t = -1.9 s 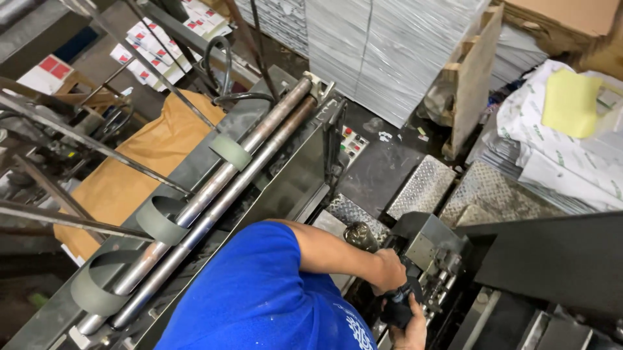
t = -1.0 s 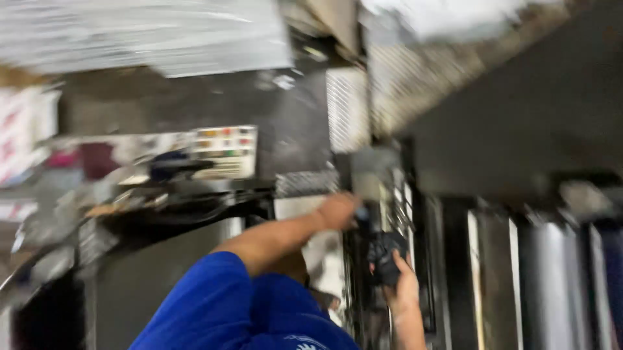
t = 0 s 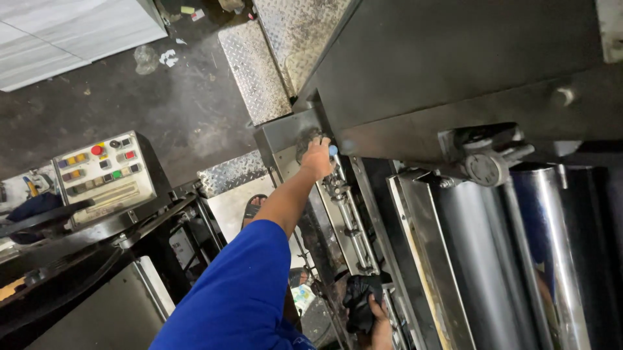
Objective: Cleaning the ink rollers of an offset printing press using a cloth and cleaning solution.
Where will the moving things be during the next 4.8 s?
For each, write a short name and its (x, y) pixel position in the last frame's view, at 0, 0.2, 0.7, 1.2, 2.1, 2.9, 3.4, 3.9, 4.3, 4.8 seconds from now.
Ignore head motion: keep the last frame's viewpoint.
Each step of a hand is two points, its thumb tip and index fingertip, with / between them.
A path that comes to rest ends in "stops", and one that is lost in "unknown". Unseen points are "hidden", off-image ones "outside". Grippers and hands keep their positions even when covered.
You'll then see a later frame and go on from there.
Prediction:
black cleaning cloth: (362, 301) (359, 307) (355, 333) outside outside outside outside outside stops
left hand: (333, 165)/(328, 141) (334, 166)/(325, 138) (329, 204)/(322, 185) outside outside outside outside outside outside outside
right hand: (371, 295)/(368, 288) (368, 302)/(364, 294) (367, 330)/(362, 319) outside outside outside outside outside outside outside

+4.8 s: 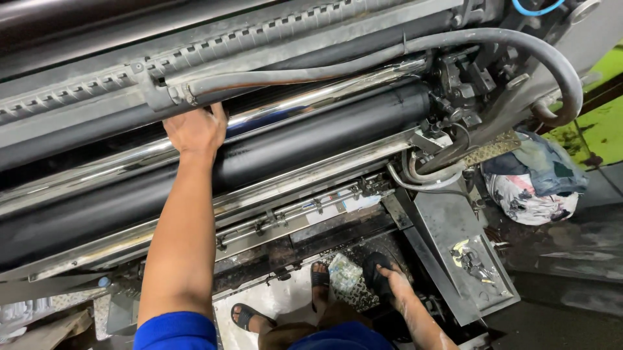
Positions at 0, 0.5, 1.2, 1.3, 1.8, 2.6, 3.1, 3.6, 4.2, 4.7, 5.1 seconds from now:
black cleaning cloth: (377, 273) (375, 266) (410, 85) (391, 95) (399, 78) (418, 66) (375, 97) (91, 200) (142, 186) outside outside
left hand: (214, 94)/(196, 90) (211, 101)/(194, 91) (211, 103)/(191, 87) (211, 102)/(191, 86) (208, 98)/(191, 84) (205, 99)/(190, 84) (193, 127)/(200, 134) (207, 273)/(216, 275) (172, 348)/outside (165, 337)/(172, 338) outside
right hand: (378, 266)/(377, 262) (376, 257)/(376, 253) (400, 103)/(412, 78) (380, 115)/(385, 92) (403, 97)/(403, 76) (414, 79)/(421, 51) (377, 115)/(378, 93) (124, 215)/(98, 212) (149, 204)/(145, 197) (27, 261)/outside (20, 265)/outside

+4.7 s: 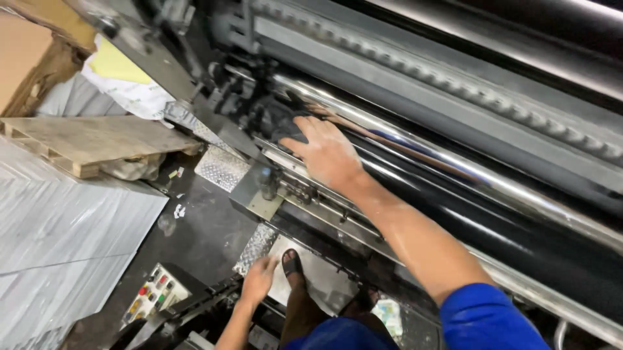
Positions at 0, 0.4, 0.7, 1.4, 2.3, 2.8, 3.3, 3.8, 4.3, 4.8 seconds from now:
black cleaning cloth: (282, 123) (282, 130) (268, 118) (424, 185) (603, 276) (601, 274) (600, 279) (581, 257) (543, 238) (579, 254)
left hand: (275, 258)/(273, 259) (261, 270)/(260, 272) (286, 244)/(286, 250) (260, 220)/(264, 225) (475, 269)/(493, 232) (474, 261)/(501, 233) (454, 251)/(483, 226) (328, 231)/(330, 208) (226, 201)/(223, 197) (261, 195)/(260, 194)
right hand: (292, 156)/(277, 142) (291, 158)/(279, 145) (290, 151)/(266, 136) (429, 207)/(430, 190) (585, 295)/(603, 280) (581, 292)/(605, 278) (574, 289)/(608, 280) (566, 266)/(597, 266) (528, 244)/(557, 235) (552, 256)/(583, 246)

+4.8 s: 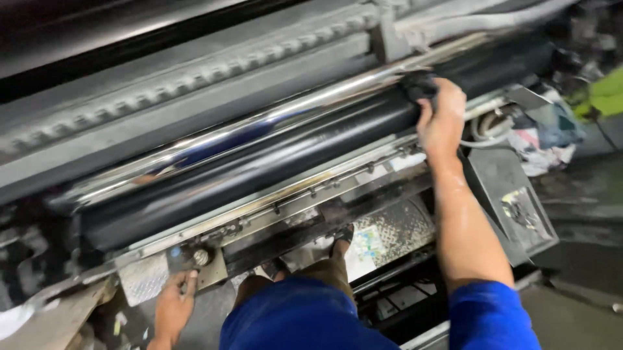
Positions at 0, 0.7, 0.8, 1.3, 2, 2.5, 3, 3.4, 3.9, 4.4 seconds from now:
black cleaning cloth: (420, 87) (352, 117) (264, 164) (324, 130) (489, 123) (476, 235) (483, 214) (476, 221) (473, 222) (466, 219)
left hand: (198, 272)/(197, 270) (214, 272)/(213, 277) (242, 253)/(240, 253) (248, 268)/(245, 264) (371, 183)/(377, 148) (386, 146)/(402, 113) (374, 147)/(390, 118) (369, 148)/(385, 119) (362, 152)/(376, 124) (348, 160)/(361, 131)
right hand: (409, 104)/(416, 81) (356, 127)/(356, 114) (272, 190)/(266, 163) (323, 143)/(323, 128) (477, 133)/(482, 130) (474, 236)/(477, 237) (486, 216)/(486, 215) (477, 221)/(478, 221) (473, 222)/(473, 221) (465, 217)/(465, 217)

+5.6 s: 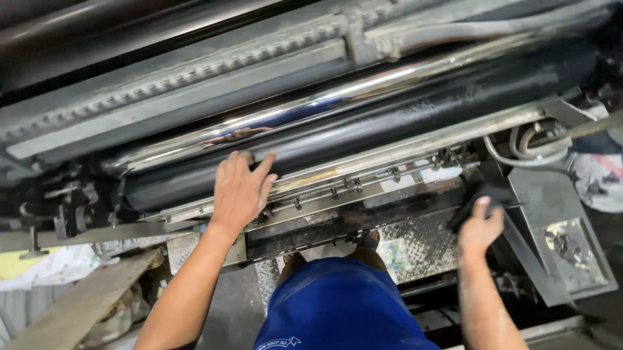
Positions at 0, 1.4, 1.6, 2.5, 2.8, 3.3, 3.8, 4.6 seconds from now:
black cleaning cloth: (479, 202) (138, 143) (125, 142) (223, 130) (294, 114) (539, 50) (209, 137) (145, 201)
left hand: (274, 177)/(273, 151) outside (177, 329)/(181, 329) (164, 267)/(166, 266) (192, 211)/(200, 210) (256, 210)/(262, 209) (229, 242)/(231, 245) (210, 294)/(218, 292)
right hand: (484, 196)/(484, 201) (140, 154)/(126, 119) (132, 161)/(121, 128) (215, 138)/(232, 128) (284, 120)/(298, 106) (554, 15)/outside (220, 147)/(209, 119) (175, 194)/(130, 195)

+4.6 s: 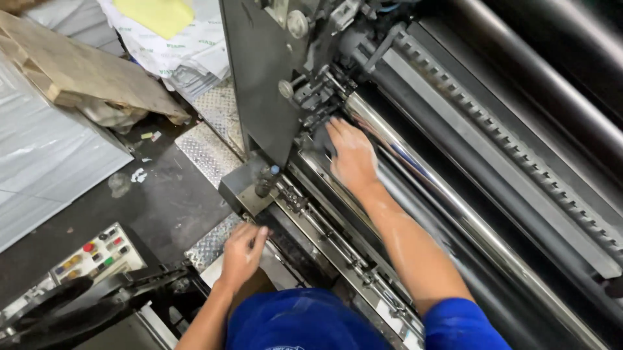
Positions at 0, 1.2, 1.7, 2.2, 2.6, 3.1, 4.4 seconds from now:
black cleaning cloth: (325, 136) (367, 211) (433, 203) (325, 129) (419, 226) (379, 200) (472, 272)
left hand: (266, 228)/(267, 233) (343, 191)/(342, 192) (343, 227)/(336, 238) (266, 213)/(259, 224) (177, 269)/(179, 282) (245, 200)/(240, 206) (398, 168)/(389, 135)
right hand: (338, 155)/(329, 124) (402, 201)/(369, 197) (418, 212)/(433, 191) (330, 148)/(336, 136) (416, 240)/(426, 218) (388, 225)/(394, 200) (464, 285)/(481, 286)

